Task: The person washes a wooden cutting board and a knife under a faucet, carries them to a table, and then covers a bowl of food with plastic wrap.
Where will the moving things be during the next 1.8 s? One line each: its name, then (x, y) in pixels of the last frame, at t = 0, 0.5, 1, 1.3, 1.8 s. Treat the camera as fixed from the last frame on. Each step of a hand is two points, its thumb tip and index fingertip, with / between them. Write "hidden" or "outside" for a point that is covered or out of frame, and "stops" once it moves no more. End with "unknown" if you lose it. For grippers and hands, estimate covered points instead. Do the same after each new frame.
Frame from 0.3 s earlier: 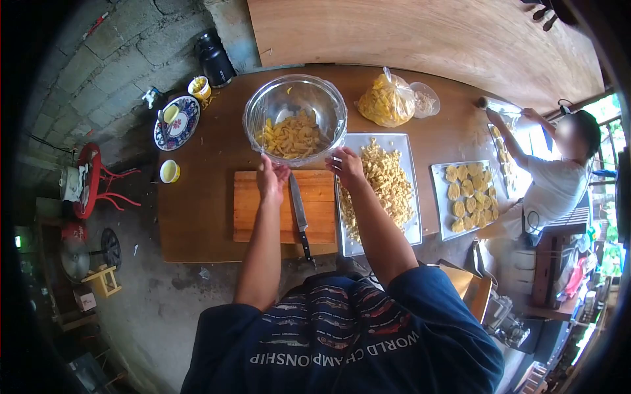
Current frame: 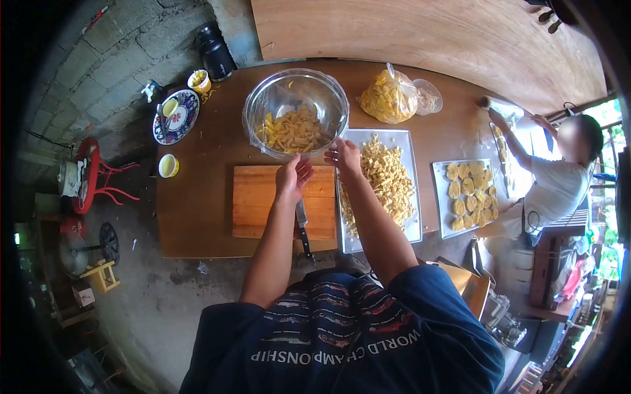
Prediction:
left hand: (297, 153)/(302, 156) (280, 151)/(283, 151) (288, 144)/(295, 146) (296, 145)/(297, 141) (293, 149)/(296, 145)

